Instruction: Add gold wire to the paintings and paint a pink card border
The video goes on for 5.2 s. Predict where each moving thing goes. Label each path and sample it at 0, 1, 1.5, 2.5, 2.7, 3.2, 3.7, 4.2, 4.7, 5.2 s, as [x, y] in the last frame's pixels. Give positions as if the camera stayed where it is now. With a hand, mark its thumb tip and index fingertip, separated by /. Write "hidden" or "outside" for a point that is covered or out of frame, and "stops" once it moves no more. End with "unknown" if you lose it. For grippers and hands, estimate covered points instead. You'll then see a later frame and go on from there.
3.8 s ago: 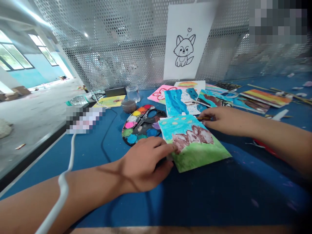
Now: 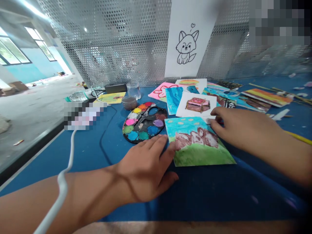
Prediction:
landscape painting with rocks, grass and sky: [196, 140] [196, 154] [196, 155] [197, 152] [197, 148] [197, 146] [198, 149] [198, 143] stops
left hand: [176, 176]/[177, 147] [180, 187]/[180, 160] [178, 185]/[179, 164] [172, 163]/[175, 146] [172, 164]/[174, 148] [171, 162]/[172, 156] [171, 163]/[177, 150] [171, 164]/[173, 154] [172, 165]/[171, 153] [171, 164]/[172, 150]
right hand: [208, 120]/[209, 118] [177, 135]/[179, 139] [177, 137]/[180, 141] [177, 135]/[177, 139] [178, 133]/[174, 135] [180, 131]/[175, 134] [174, 136]/[182, 142] [181, 123]/[178, 128] [178, 130]/[180, 130] [177, 130]/[181, 129]

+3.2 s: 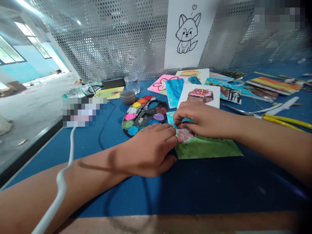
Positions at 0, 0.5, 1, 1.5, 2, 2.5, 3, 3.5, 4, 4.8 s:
left hand: [173, 156]/[174, 149] [173, 157]/[179, 144] [173, 158]/[175, 147] [174, 159]/[173, 147] [173, 158]/[174, 143] [172, 157]/[173, 146] [171, 157]/[173, 145] [171, 156]/[174, 144] stops
right hand: [181, 124]/[177, 127] [176, 130]/[184, 135] [183, 116]/[179, 121] [179, 123]/[182, 123] [178, 123]/[182, 122] [179, 119]/[187, 118] [178, 117]/[182, 119] [177, 122]/[183, 120] [175, 123]/[179, 116] [177, 122]/[181, 117]

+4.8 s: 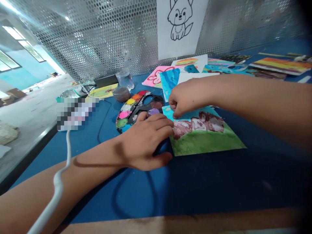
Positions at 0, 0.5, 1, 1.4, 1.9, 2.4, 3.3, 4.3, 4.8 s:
white card with red and brown box painting: [196, 76] [196, 76] [196, 76] [196, 76] [196, 76] [196, 76] [196, 76] [196, 76] [193, 88]
left hand: [169, 153]/[172, 138] [171, 149]/[173, 137] stops
right hand: [174, 116]/[178, 110] [171, 116]/[179, 110] [175, 112]/[177, 114] [176, 113]/[179, 116] [182, 107]/[177, 113] [178, 103]/[174, 110] unknown

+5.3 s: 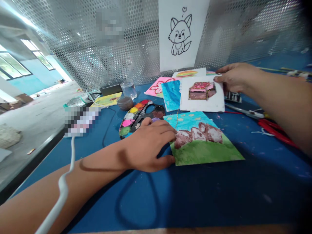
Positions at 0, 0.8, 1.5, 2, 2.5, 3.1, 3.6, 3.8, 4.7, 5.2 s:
landscape painting with rocks, grass and sky: [198, 136] [198, 137] [199, 145] [199, 147] [198, 148] [198, 148] [199, 140] stops
white card with red and brown box painting: [202, 93] [208, 93] stops
right hand: [212, 81]/[215, 73] [178, 120]/[178, 120] [186, 129]/[189, 135] [180, 130]/[188, 136] [182, 131]/[186, 136] [182, 134]/[188, 139] [187, 130]/[186, 135] [187, 127]/[185, 134] [189, 123]/[189, 132] [184, 127]/[191, 134]

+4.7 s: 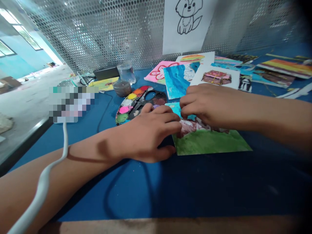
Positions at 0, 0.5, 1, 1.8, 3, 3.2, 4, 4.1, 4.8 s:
left hand: [171, 148]/[176, 138] [172, 146]/[178, 136] [171, 146]/[177, 138] [171, 146]/[179, 138] [170, 146]/[177, 139] [171, 146]/[178, 139] [171, 147]/[176, 139] [171, 147]/[176, 139] [176, 141]/[182, 134]
right hand: [192, 111]/[190, 121] [187, 116]/[193, 123] [196, 114]/[194, 122] [198, 118]/[195, 125] [202, 117]/[200, 123] [201, 118]/[202, 127] [202, 115]/[195, 120] [203, 114]/[196, 122] [194, 111]/[196, 120]

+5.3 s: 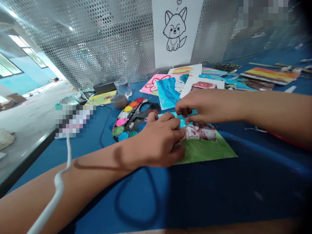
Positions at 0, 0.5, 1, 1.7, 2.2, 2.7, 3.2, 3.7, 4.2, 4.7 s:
left hand: [181, 148]/[179, 141] [182, 147]/[178, 141] [183, 145]/[182, 138] [183, 145]/[180, 136] [182, 145]/[181, 136] [184, 144]/[181, 134] [183, 144]/[178, 136] [183, 144]/[178, 137] [184, 145]/[181, 135] [182, 145]/[182, 136]
right hand: [187, 119]/[183, 119] [187, 116]/[183, 116] [191, 118]/[184, 115] [196, 119]/[191, 119] [196, 125]/[193, 127] [200, 123]/[190, 121] [202, 124]/[199, 131] [198, 121]/[194, 130] [198, 122]/[194, 130] [196, 122]/[193, 126]

